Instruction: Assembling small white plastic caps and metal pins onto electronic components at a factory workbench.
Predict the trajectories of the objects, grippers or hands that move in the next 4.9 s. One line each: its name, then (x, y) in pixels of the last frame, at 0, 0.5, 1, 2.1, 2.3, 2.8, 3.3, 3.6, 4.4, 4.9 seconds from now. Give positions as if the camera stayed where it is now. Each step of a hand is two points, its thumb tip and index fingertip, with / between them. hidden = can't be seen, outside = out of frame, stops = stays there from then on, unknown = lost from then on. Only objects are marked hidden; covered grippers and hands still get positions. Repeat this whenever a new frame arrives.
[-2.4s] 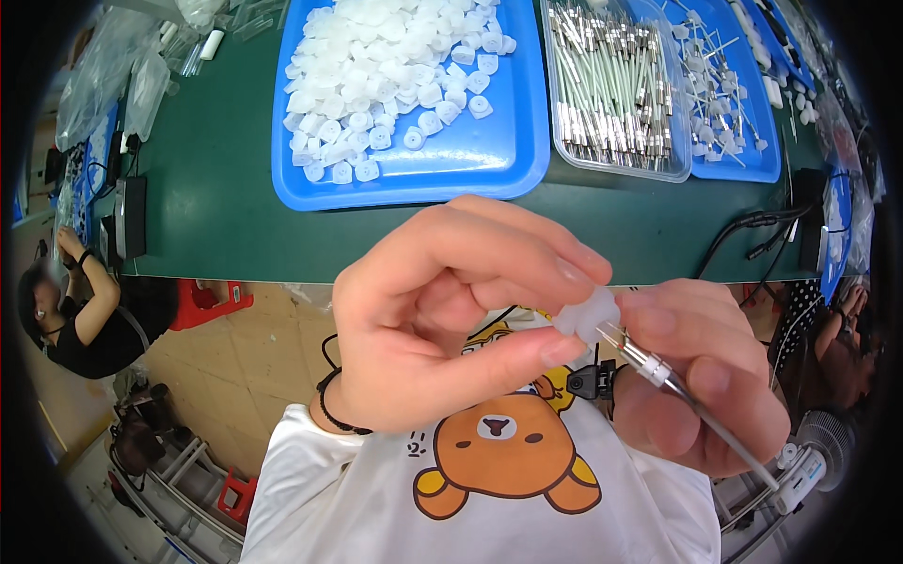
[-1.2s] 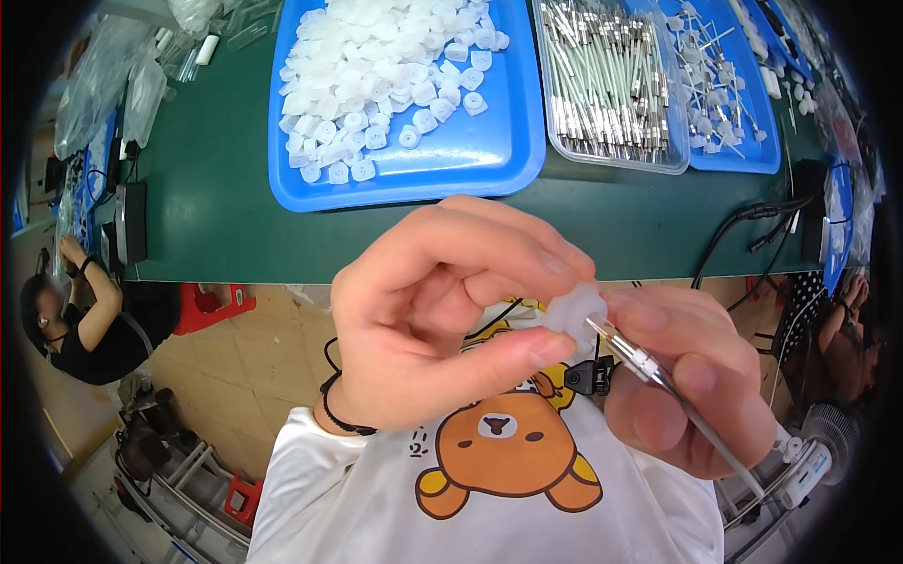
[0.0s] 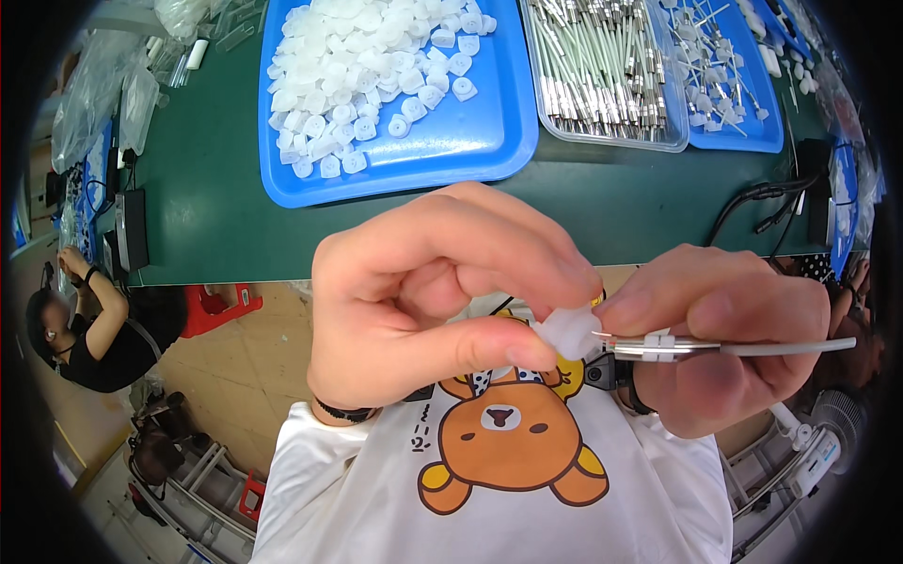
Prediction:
translucent white plastic cap: (569, 333) (576, 339) (592, 370) (606, 281) (598, 279) (581, 232) hidden hidden hidden hidden
metal component with pale green stem: (722, 348) (721, 382) (695, 417) (645, 230) (649, 233) (666, 211) hidden hidden hidden hidden
translucent white plastic cap: hidden hidden hidden hidden hidden hidden hidden hidden (504, 339) (526, 329)
left hand: (570, 369)/(535, 271) (578, 385)/(539, 286) (564, 381)/(536, 356) (545, 267)/(565, 251) (553, 276)/(557, 249) (520, 263)/(521, 210) (465, 277)/(460, 271) (487, 242)/(488, 231) (508, 368)/(511, 314) (519, 360)/(541, 287)
right hand: (682, 396)/(693, 308) (649, 450)/(702, 326) (620, 490)/(703, 382) (668, 210)/(620, 232) (655, 222)/(629, 235) (682, 177)/(653, 184) (783, 200)/(789, 148) (679, 175)/(686, 138) (579, 106)/(599, 97) (738, 175)/(731, 103)

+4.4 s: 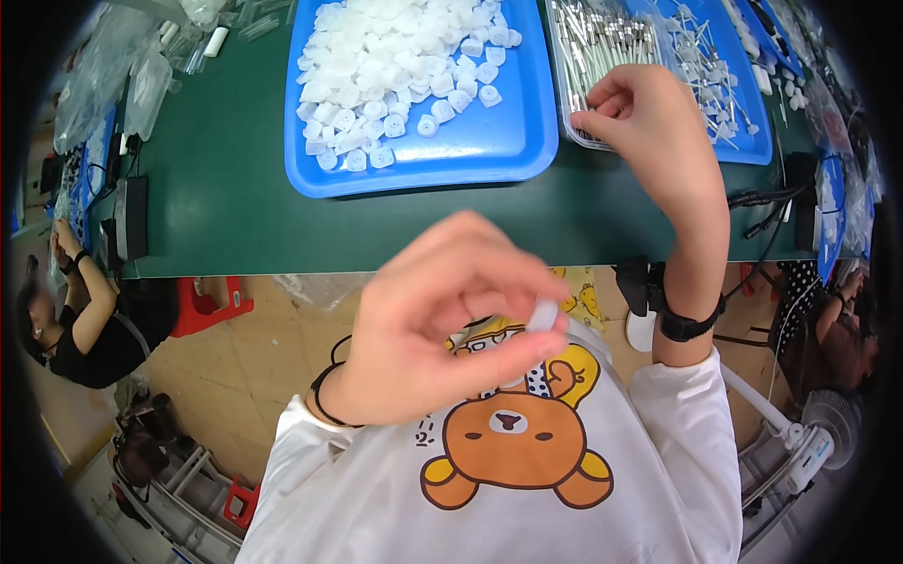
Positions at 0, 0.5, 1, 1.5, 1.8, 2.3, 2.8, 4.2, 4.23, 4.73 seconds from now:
translucent white plastic cap: (543, 317) (569, 304) (581, 290) (599, 334) (600, 341) (594, 346) (598, 346) (615, 264) (614, 264) (606, 303)
metal component with pale green stem: hidden (777, 147) (732, 275) (699, 402) (682, 419) (680, 417) (684, 406) (634, 224) (634, 225) (656, 257)
left hand: (546, 345)/(551, 293) (565, 331)/(579, 268) (566, 330)/(564, 246) (579, 353)/(567, 290) (575, 364)/(568, 305) (569, 359)/(576, 305) (573, 366)/(573, 330) (584, 277)/(595, 232) (583, 276)/(595, 234) (577, 307)/(583, 277)
right hand: (594, 118)/(611, 111) (737, 174)/(730, 119) (691, 311)/(718, 250) (625, 405)/(701, 364) (615, 410)/(684, 388) (609, 403)/(672, 385) (606, 398)/(673, 374) (645, 226)/(606, 227) (646, 228)/(609, 229) (632, 281)/(623, 255)

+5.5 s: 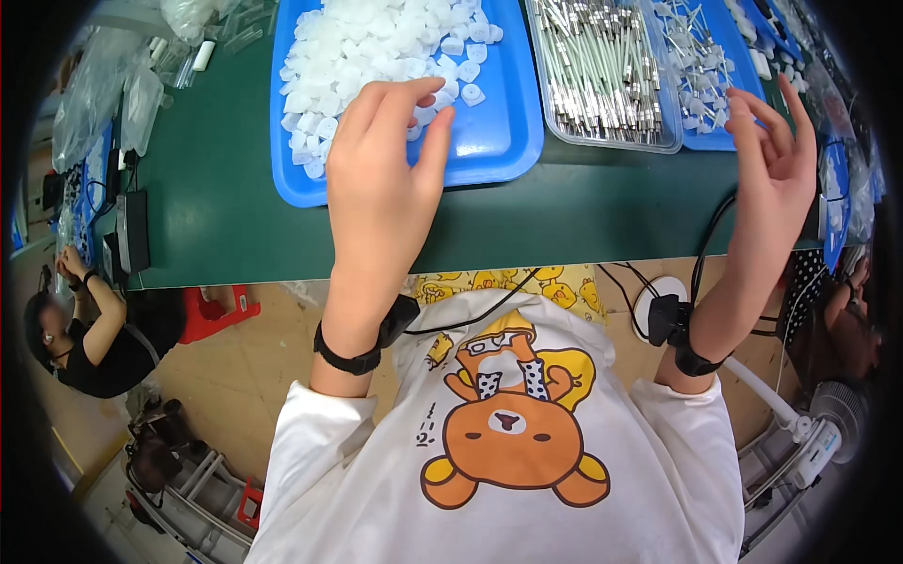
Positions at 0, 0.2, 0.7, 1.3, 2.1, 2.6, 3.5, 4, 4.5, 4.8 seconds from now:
translucent white plastic cap: hidden hidden hidden (518, 159) (576, 291) (577, 301) (581, 320) (566, 309) (562, 312) (576, 333)
metal component with pale green stem: hidden hidden hidden (666, 77) (722, 299) (717, 337) (691, 376) (681, 360) (671, 367) (678, 369)
left hand: (449, 122)/(439, 96) (444, 111)/(443, 87) (432, 110)/(439, 88) (512, 192)/(511, 123) (578, 359)/(531, 246) (579, 356)/(556, 270) (569, 363)/(571, 279) (572, 361)/(568, 259) (563, 351)/(549, 268) (573, 362)/(559, 284)
right hand: (734, 110)/(752, 79) (624, 112)/(640, 102) (603, 111)/(614, 104) (676, 110)/(644, 68) (684, 351)/(720, 277) (668, 370)/(728, 310) (631, 368)/(706, 370) (624, 353)/(678, 339) (616, 351)/(671, 345) (612, 352)/(667, 348)

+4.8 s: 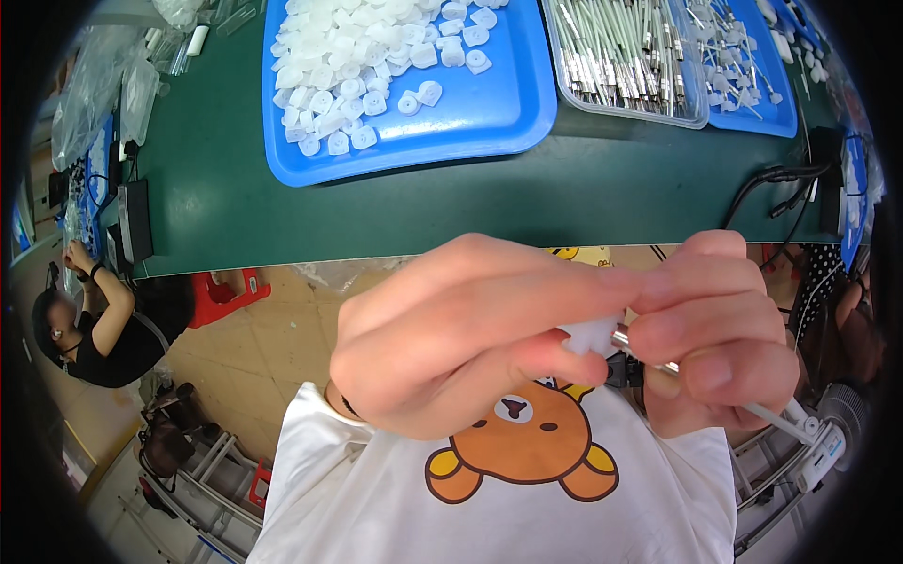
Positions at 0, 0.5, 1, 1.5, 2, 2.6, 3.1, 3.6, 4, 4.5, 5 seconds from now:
translucent white plastic cap: (593, 336) (623, 241) (626, 228) (613, 229) (621, 238) (591, 253) (571, 227) hidden hidden hidden hidden
metal component with pale green stem: (710, 388) (698, 205) (664, 184) (648, 192) (654, 196) (668, 227) (674, 223) hidden hidden hidden hidden
translucent white plastic cap: (429, 93) (429, 93) (429, 93) (429, 93) (429, 93) (429, 93) (429, 93) (422, 82) (419, 78) (461, 96) (453, 130)
metal component with pale green stem: hidden hidden hidden hidden hidden hidden hidden hidden hidden (645, 161) (730, 231)
left hand: (587, 369)/(574, 275) (610, 299)/(569, 169) (583, 230)/(579, 197) (589, 244)/(575, 196) (585, 226)/(580, 195) (563, 231)/(549, 214) (552, 228)/(545, 191) (436, 108)/(429, 90) (418, 97)/(420, 72) (467, 107)/(481, 88) (468, 194)/(518, 197)
right hand: (633, 359)/(701, 364) (686, 241)/(664, 175) (673, 224)/(633, 167) (664, 224)/(621, 177) (667, 228)/(626, 179) (650, 261)/(636, 208) (625, 244)/(631, 192) (721, 64)/(735, 44) (586, 33)/(600, 36) (672, 133)/(668, 87) (717, 249)/(660, 185)

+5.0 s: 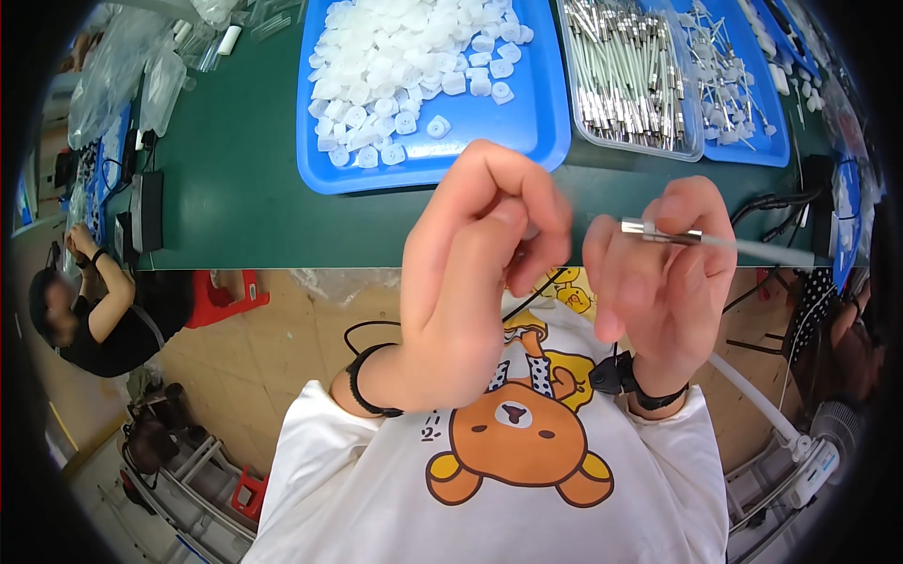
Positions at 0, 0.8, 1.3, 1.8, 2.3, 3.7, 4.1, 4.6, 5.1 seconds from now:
translucent white plastic cap: (511, 160) (517, 250) (535, 251) (552, 236) (546, 258) (578, 260) (595, 293) (607, 288) (599, 283)
metal component with pale green stem: (711, 241) (684, 283) (687, 311) (687, 297) (708, 291) (725, 355) (702, 383) (691, 380) (683, 371)
left hand: (506, 209)/(546, 214) (598, 274)/(580, 238) (616, 267)/(602, 239) (615, 269)/(618, 218) (634, 313)/(626, 232) (541, 234)/(566, 182) (554, 297)/(570, 243) (567, 301)/(574, 240) (560, 299)/(565, 237)
right hand: (701, 255)/(658, 208) (661, 314)/(659, 244) (647, 342)/(675, 262) (659, 338)/(684, 255) (694, 341)/(697, 256) (693, 366)/(721, 322) (647, 378)/(706, 352) (637, 366)/(682, 346) (631, 362)/(675, 339)

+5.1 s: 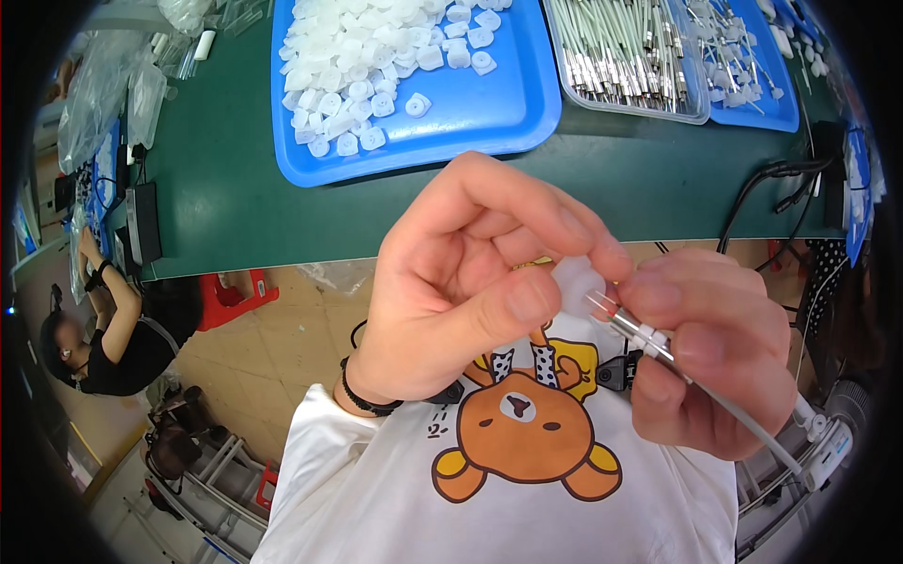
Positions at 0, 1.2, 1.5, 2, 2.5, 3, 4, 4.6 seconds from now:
translucent white plastic cap: (577, 288) (572, 298) (568, 305) (599, 319) (653, 284) (647, 264) (610, 267) hidden
metal component with pale green stem: (696, 381) (684, 399) (685, 394) (704, 394) (728, 253) (674, 203) (687, 228) hidden
left hand: (534, 302)/(547, 219) (527, 312)/(540, 230) (540, 333)/(533, 241) (577, 371)/(556, 269) (575, 305)/(594, 229) (611, 266)/(601, 228) (607, 274)/(572, 233) (435, 101)/(433, 73)
right hand: (636, 362)/(686, 348) (624, 373)/(645, 353) (628, 367)/(665, 352) (636, 373)/(693, 357) (735, 283)/(697, 232) (693, 214)/(644, 204) (686, 250)/(636, 237) (745, 82)/(760, 55)

